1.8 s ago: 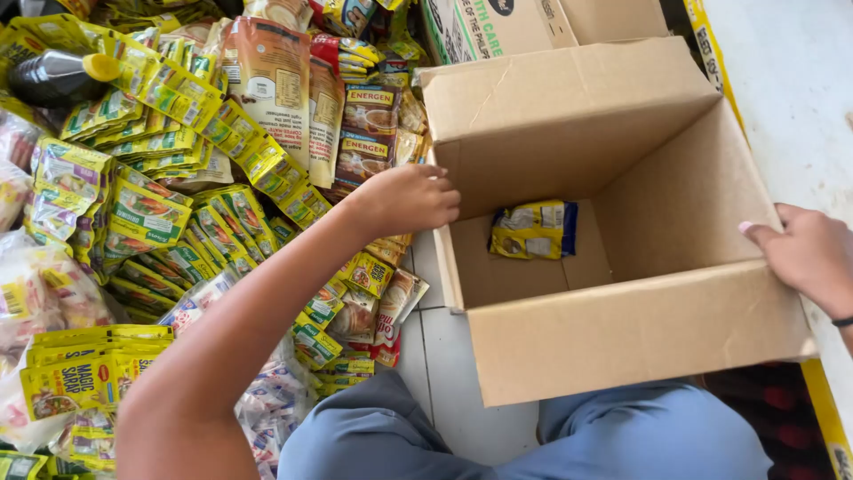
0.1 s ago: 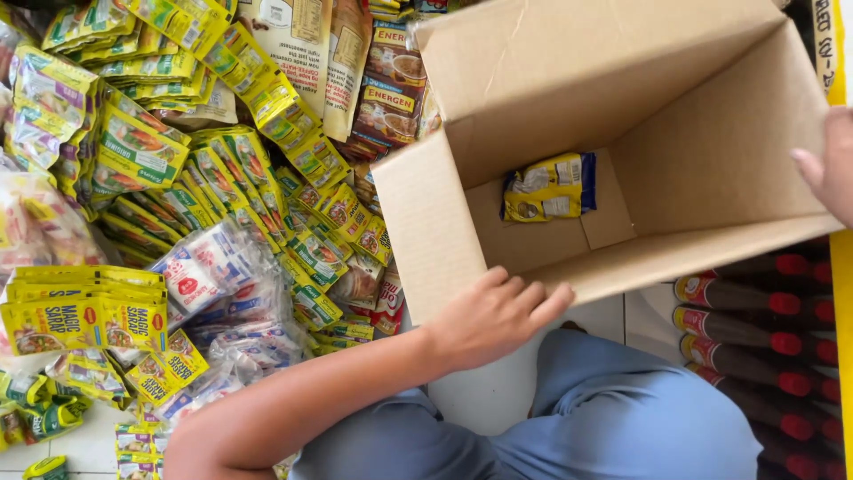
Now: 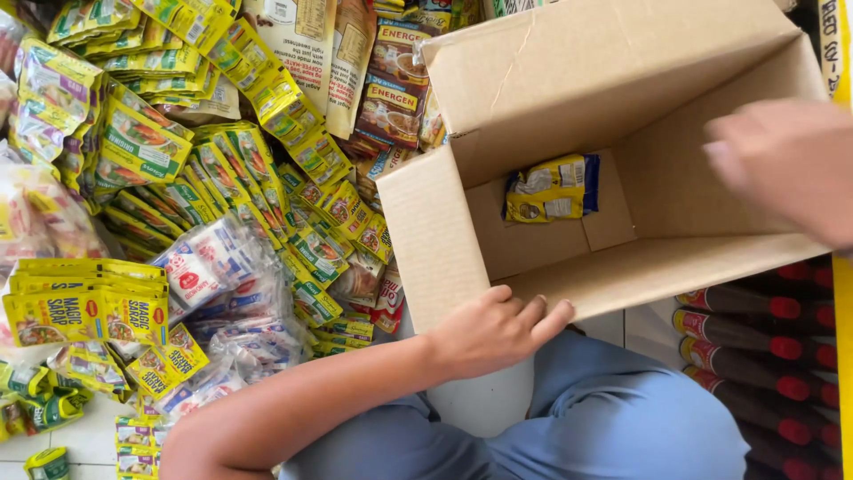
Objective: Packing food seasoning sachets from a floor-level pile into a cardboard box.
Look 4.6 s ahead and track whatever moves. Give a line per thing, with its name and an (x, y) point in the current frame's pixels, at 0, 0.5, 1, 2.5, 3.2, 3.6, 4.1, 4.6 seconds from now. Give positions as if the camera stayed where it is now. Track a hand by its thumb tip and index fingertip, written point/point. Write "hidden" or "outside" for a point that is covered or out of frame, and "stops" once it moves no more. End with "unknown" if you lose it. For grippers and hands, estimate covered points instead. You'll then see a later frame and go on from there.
open plain cardboard box: (613, 167) (608, 144) (602, 153) (569, 193) (622, 193) (585, 162) (579, 145) (610, 155)
yellow and blue sachet pack: (550, 188) (536, 198) (557, 232) (207, 123) (1, 11) outside hidden hidden
left hand: (525, 328)/(562, 299) (518, 320)/(549, 293) (511, 308)/(544, 279) (126, 120)/(100, 117) unknown
right hand: (707, 162)/(723, 147) (549, 200)/(532, 168) (556, 221)/(549, 220) (636, 323)/(594, 238) (673, 306)/(653, 263) (624, 296)/(601, 253) (586, 290)/(573, 250) (647, 223)/(649, 190)

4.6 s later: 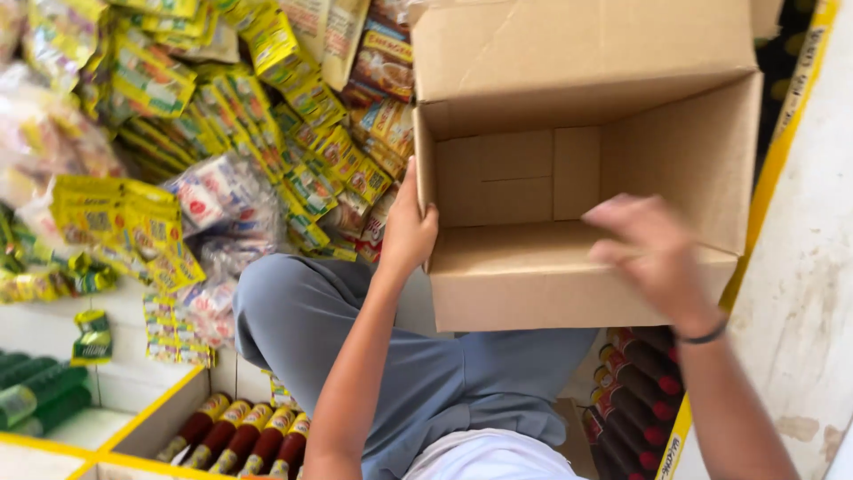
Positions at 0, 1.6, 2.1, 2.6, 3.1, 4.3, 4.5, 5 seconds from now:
open plain cardboard box: (584, 167) (624, 171) (577, 187) (590, 185) (600, 186) (590, 192) stops
left hand: (430, 207)/(410, 156) (441, 201)/(414, 160) (452, 210)/(422, 165) (451, 219)/(422, 164) (453, 219)/(390, 177) (199, 189)/(176, 170) (187, 161)/(162, 151) (169, 186)/(151, 175)
right hand: (592, 250)/(602, 218) (763, 145)/(754, 154) (727, 139)/(764, 135) (733, 136)/(774, 118) unknown

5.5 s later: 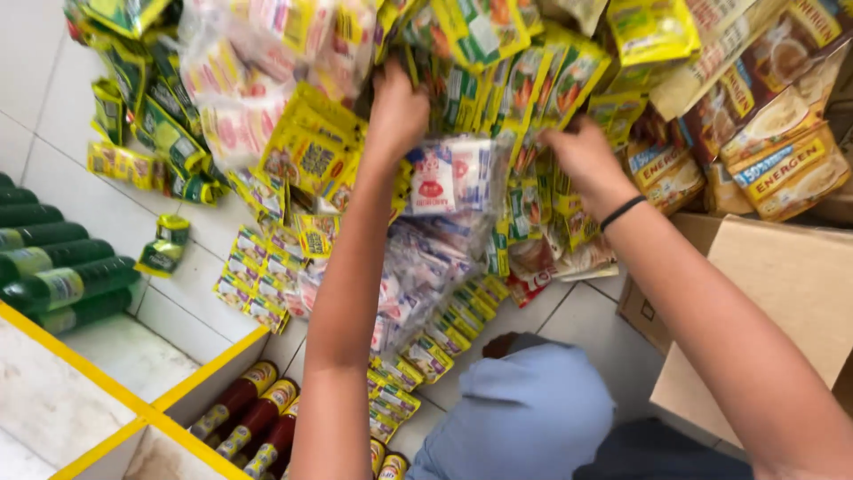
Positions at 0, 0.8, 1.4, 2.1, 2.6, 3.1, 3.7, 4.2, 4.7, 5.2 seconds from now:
open plain cardboard box: (793, 340) (827, 340) (843, 402) outside stops
stack of Knorr sinigang sachet sheets: (540, 87) (543, 162) (543, 162) (543, 162) (525, 118) (574, 166) (754, 409) outside (508, 301) (423, 211)
left hand: (422, 97)/(399, 69) (452, 134)/(426, 110) (622, 339)/(603, 318) (438, 127)/(435, 94) (439, 154)/(460, 110) (435, 136)/(433, 104) (509, 116)/(535, 106) (457, 186)/(549, 155) (422, 111)/(410, 101) (401, 131)/(381, 98)
right hand: (538, 146)/(542, 137) (670, 248)/(642, 215) (816, 321)/(758, 277) (527, 132)/(579, 121) (476, 127)/(539, 110) (532, 136)/(573, 129) (745, 268)/outside (829, 280)/(833, 184) (583, 165)/(589, 88) (493, 137)/(491, 88)

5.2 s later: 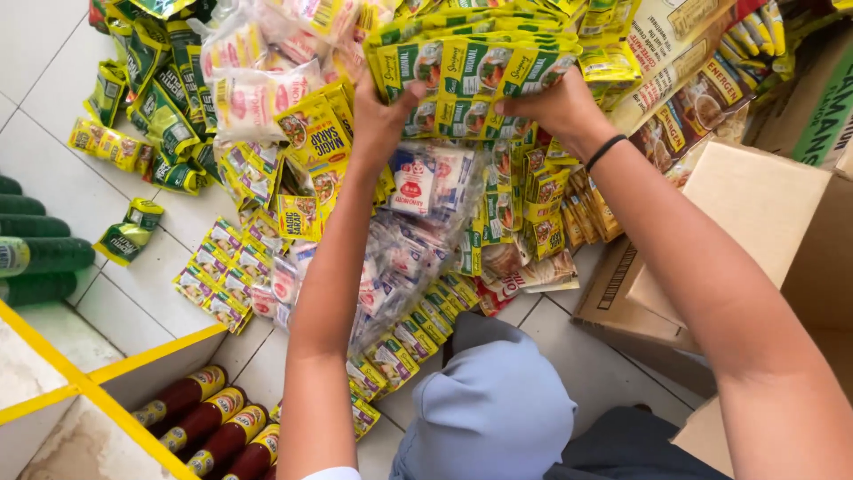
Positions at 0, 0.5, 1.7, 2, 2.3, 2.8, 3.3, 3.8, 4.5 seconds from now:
stack of Knorr sinigang sachet sheets: (469, 77) (462, 58) (445, 73) (475, 62) (573, 64) (680, 126) (710, 133) (845, 168) outside
left hand: (427, 85)/(411, 65) (432, 79)/(422, 63) (417, 82)/(360, 40) (424, 75)/(364, 34) (456, 71)/(438, 36) (538, 75)/(536, 66) (552, 79)/(570, 94) (664, 119)/(663, 114) outside
right hand: (496, 107)/(498, 69) (502, 79)/(517, 53) (486, 71)/(508, 40) (508, 51)/outside (600, 51)/(585, 20) (720, 83)/(714, 42) (757, 92)/(728, 97) outside/(833, 135) outside

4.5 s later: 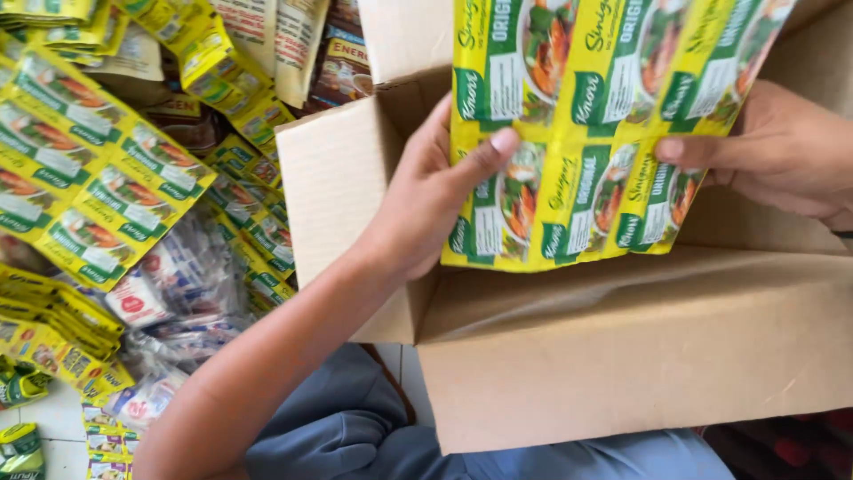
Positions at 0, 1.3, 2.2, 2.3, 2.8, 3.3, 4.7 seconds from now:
open plain cardboard box: (600, 240) (541, 178) (548, 180) (550, 179) (549, 178) (566, 167) (586, 168)
stack of Knorr sinigang sachet sheets: (593, 127) (489, 182) (507, 183) (504, 179) (504, 177) (494, 167) (495, 177)
left hand: (508, 135)/(511, 93) (417, 136)/(407, 49) (424, 133)/(415, 54) (425, 133)/(416, 55) (427, 132)/(412, 53) (415, 123)/(400, 39) (434, 169)/(386, 172)
right hand: (670, 142)/(635, 98) (507, 205)/(503, 194) (536, 202)/(536, 199) (530, 200)/(531, 197) (531, 205)/(527, 188) (540, 190)/(530, 174) (547, 202)/(548, 207)

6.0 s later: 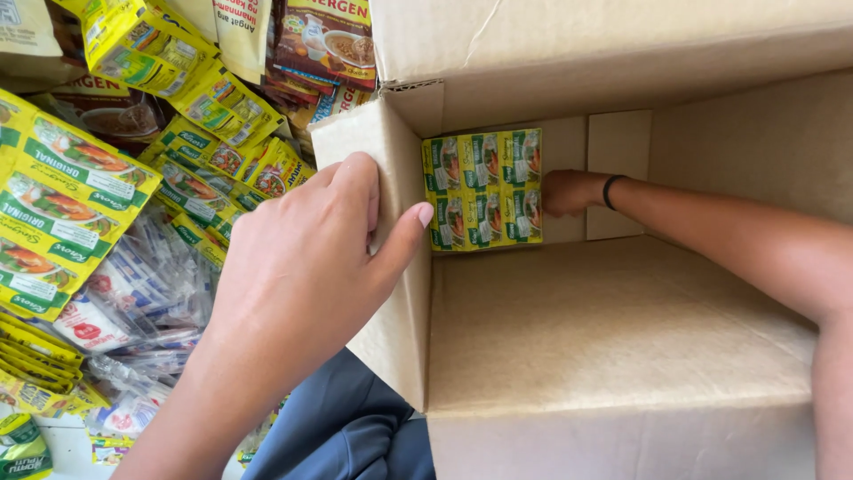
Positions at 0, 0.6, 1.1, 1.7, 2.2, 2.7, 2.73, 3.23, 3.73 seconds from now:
open plain cardboard box: (613, 220) (629, 231) (649, 219) (649, 232) (610, 205) stops
stack of Knorr sinigang sachet sheets: (482, 189) (480, 204) (477, 240) stops
left hand: (419, 215)/(355, 225) (436, 218)/(357, 199) (424, 208)/(377, 115) (414, 309)/(356, 211) outside outside outside outside outside
right hand: (555, 209)/(568, 208) (541, 213)/(522, 187) outside outside outside outside outside outside outside

